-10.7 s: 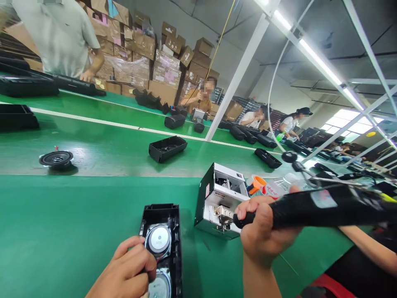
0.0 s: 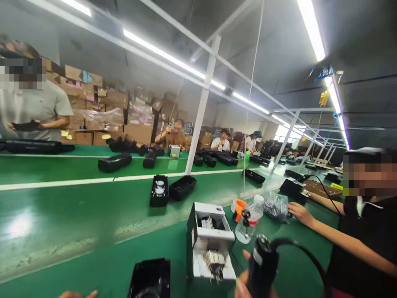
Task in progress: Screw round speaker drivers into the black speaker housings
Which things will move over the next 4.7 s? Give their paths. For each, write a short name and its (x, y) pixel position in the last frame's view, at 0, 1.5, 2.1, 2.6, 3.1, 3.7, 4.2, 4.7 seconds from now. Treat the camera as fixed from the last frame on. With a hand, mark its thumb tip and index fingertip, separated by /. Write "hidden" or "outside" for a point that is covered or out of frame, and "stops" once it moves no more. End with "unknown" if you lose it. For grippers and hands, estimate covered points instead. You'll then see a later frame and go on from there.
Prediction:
black electric screwdriver: hidden (224, 263) (201, 228) (197, 228) (195, 229) (196, 230) (188, 231) (253, 234)
black speaker housing: (151, 280) (151, 280) (153, 292) (153, 290) (152, 291) (153, 290) (159, 294) (165, 297)
round silver speaker driver: hidden (117, 292) outside outside outside outside outside outside

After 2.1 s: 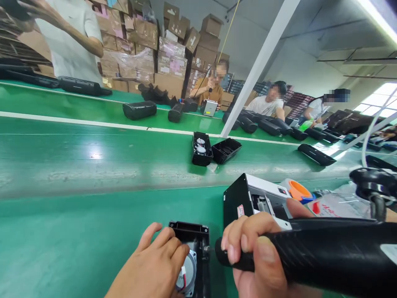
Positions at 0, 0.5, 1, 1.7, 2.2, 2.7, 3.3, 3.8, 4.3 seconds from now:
black electric screwdriver: (323, 252) (290, 236) (281, 233) (266, 223) (252, 221) outside outside outside hidden
black speaker housing: (191, 263) (190, 259) (190, 260) (192, 264) (199, 271) (207, 279) (207, 288) (204, 292) (204, 291)
round silver speaker driver: (184, 270) (185, 270) (186, 270) (188, 273) (192, 272) (196, 270) (196, 273) (199, 274) (201, 276)
left hand: (176, 295)/(187, 262) (178, 287)/(192, 257) (178, 284)/(190, 257) (172, 289)/(189, 265) unknown
right hand: (261, 232)/(291, 200) (236, 223)/(257, 196) (230, 222)/(249, 197) (210, 230)/(216, 218) (210, 229)/(227, 221) (360, 255)/outside (385, 294)/outside outside unknown

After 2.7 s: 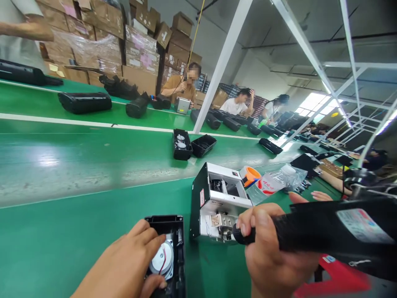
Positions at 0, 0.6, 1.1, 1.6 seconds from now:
black electric screwdriver: (323, 228) (315, 247) (241, 270) hidden
black speaker housing: (166, 258) (167, 265) (167, 269) (168, 269)
left hand: (151, 274)/(168, 244) (152, 272)/(169, 249) (152, 278)/(167, 251) (151, 279)/(166, 254)
right hand: (262, 206)/(296, 193) (270, 226)/(280, 215) (206, 280)/(216, 248) unknown

